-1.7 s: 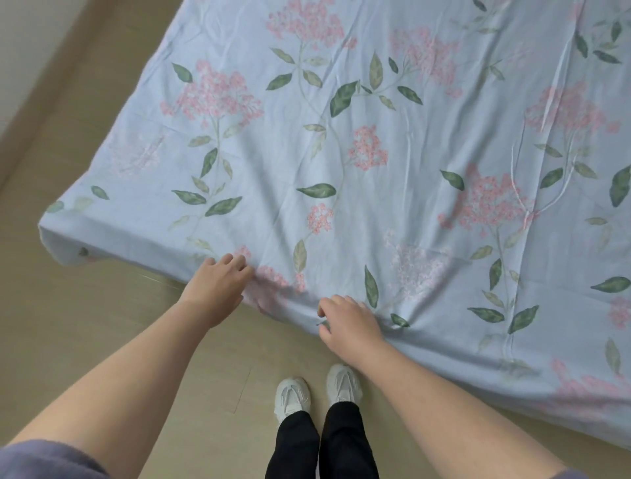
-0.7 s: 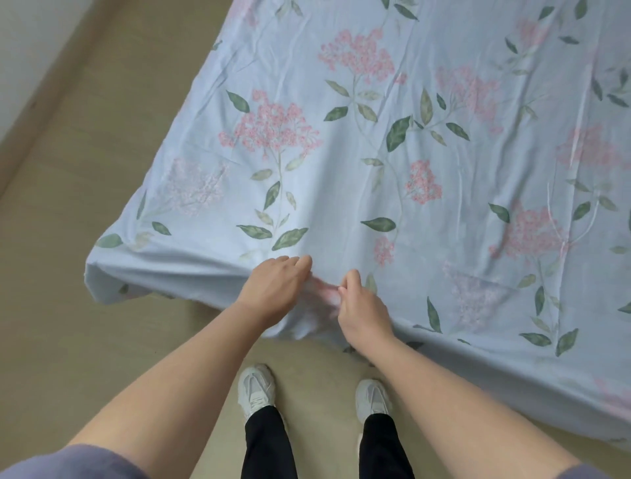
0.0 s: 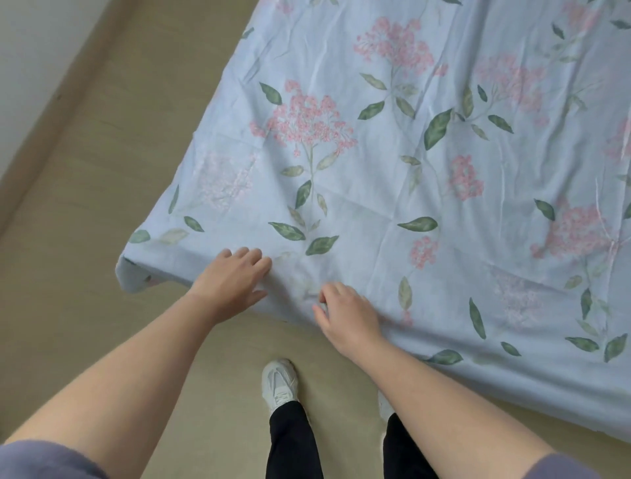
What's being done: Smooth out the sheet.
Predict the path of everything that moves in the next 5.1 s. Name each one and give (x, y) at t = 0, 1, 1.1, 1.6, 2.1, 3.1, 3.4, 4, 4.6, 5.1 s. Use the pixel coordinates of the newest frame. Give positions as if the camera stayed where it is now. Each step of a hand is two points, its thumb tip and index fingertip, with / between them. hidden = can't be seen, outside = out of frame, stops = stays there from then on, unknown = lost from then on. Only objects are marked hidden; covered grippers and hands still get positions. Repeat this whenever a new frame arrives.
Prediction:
light blue floral bed sheet: (434, 178) (381, 166) (378, 163) (370, 146) (336, 147) (331, 160) (339, 161) (332, 167) (329, 172) (481, 127)
left hand: (256, 301)/(253, 278) (158, 245)/(159, 236) (150, 250)/(155, 238) (145, 220)/(148, 224) (146, 231)/(146, 224) (128, 242)/(142, 242) (162, 244)/(154, 233) (133, 245)/(135, 240) (99, 262)/(110, 258) (236, 184)/(240, 162)
right hand: (315, 301)/(323, 299) (254, 265)/(251, 265) (251, 266)/(248, 267) (234, 258)/(237, 259) (184, 233)/(195, 242) (171, 252)/(180, 263) (174, 251)/(186, 257) (177, 251)/(188, 259) (168, 257)/(176, 260) (329, 219)/(323, 217)

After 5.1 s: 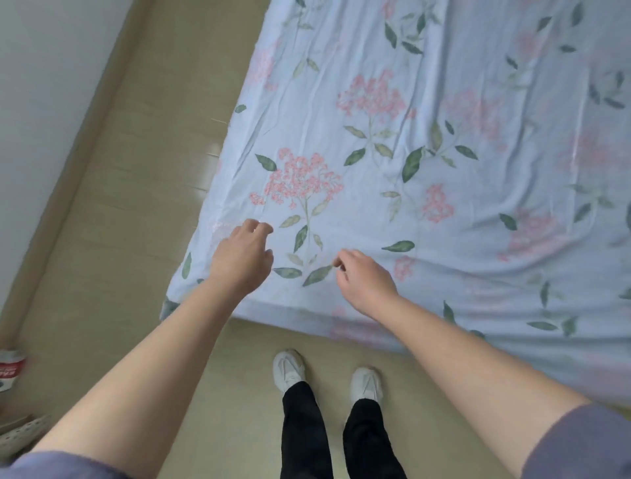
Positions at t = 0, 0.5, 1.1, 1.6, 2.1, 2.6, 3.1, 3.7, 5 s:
light blue floral bed sheet: (444, 158) (444, 158) (444, 158) (444, 158) (444, 158) outside outside outside outside
left hand: (266, 244)/(266, 223) outside outside outside outside outside outside outside outside
right hand: (342, 264)/(336, 261) outside outside outside outside outside outside outside outside

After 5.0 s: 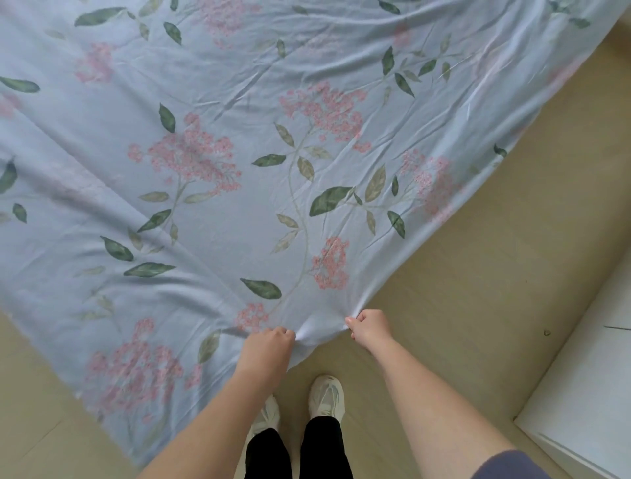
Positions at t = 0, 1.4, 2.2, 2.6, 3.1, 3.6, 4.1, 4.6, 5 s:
light blue floral bed sheet: (227, 163) (317, 99) (353, 84) (379, 67) (376, 64) (400, 34) (426, 42) (453, 13) outside
left hand: (272, 343)/(285, 343) (380, 224)/(388, 223) (423, 213)/(422, 212) (448, 164)/(441, 154) (446, 167)/(449, 171) (476, 113)/(469, 112) (471, 118)/(469, 110) (534, 118)/(504, 116) (549, 70)/(518, 87)
right hand: (348, 317)/(355, 327) (431, 218)/(433, 226) (473, 198)/(469, 206) (481, 158)/(480, 167) (486, 173)/(480, 187) (513, 119)/(510, 133) (507, 124)/(508, 116) (543, 82)/(537, 89) (550, 67)/(528, 63)

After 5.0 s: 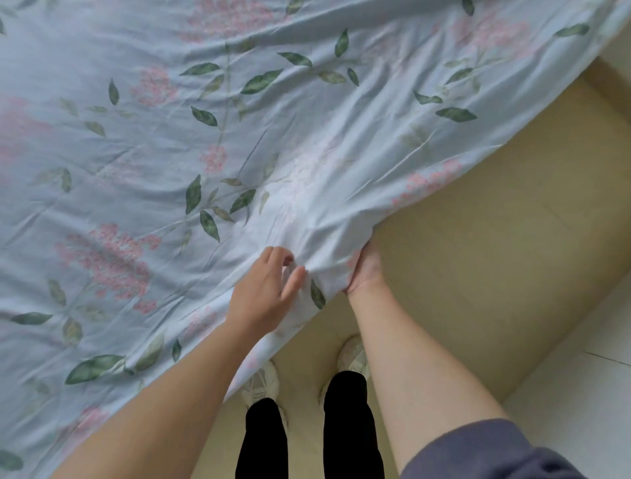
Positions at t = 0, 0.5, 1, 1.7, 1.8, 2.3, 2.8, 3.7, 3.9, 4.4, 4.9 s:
light blue floral bed sheet: (212, 158) (203, 161) (228, 193) (266, 124) (276, 120) (307, 113) (319, 108) (349, 65) (367, 40) (399, 32) (420, 31)
left hand: (302, 267)/(294, 262) (288, 276)/(284, 278) (314, 346)/(309, 345) (372, 237)/(379, 226) (376, 224)/(385, 214) (411, 182)/(415, 175) (434, 177)/(430, 173) (519, 94)/(510, 98) (552, 32)/(543, 40) outside outside
right hand: (358, 223)/(334, 215) (336, 253)/(335, 252) (387, 317)/(393, 317) (435, 217)/(426, 225) (445, 202)/(429, 208) (456, 163)/(445, 160) (534, 161)/(525, 156) (623, 106)/(620, 108) outside outside outside

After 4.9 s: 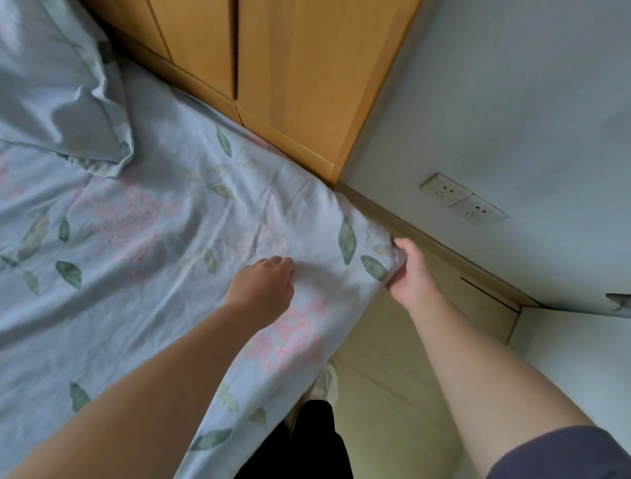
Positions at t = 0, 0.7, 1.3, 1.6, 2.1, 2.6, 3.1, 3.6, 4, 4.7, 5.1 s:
light blue floral bed sheet: (158, 257) (152, 244) (127, 260) (103, 284) (26, 330) outside stops
light blue floral pillow: (54, 89) (54, 89) (54, 89) (54, 89) (54, 89) (54, 89) outside outside (43, 101) outside (42, 110)
left hand: (287, 269)/(287, 270) (276, 248)/(284, 238) (260, 241)/(251, 200) (239, 274)/(205, 233) (202, 348)/(202, 329) (35, 261)/(37, 252) outside/(8, 205) outside/(2, 201) outside/(22, 230) outside (20, 189)/(22, 203)
right hand: (389, 241)/(375, 241) (340, 211)/(339, 195) (338, 212)/(356, 196) (286, 252)/(273, 211) (267, 274)/(261, 265) (34, 72)/(81, 26) outside outside (90, 34)/(117, 44) (143, 68)/(135, 74) (139, 127)/(143, 68)

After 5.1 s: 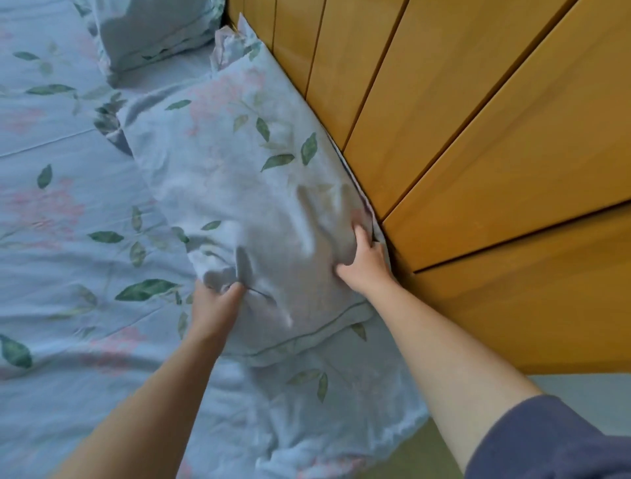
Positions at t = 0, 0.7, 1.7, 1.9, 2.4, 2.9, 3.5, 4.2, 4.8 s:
light blue floral bed sheet: (108, 277) (108, 277) outside outside outside outside outside outside outside
left hand: (245, 278)/(226, 274) outside/(165, 430) outside outside outside outside outside outside outside
right hand: (335, 261)/(357, 222) (268, 414)/(260, 365) outside outside/(76, 437) outside outside outside outside outside

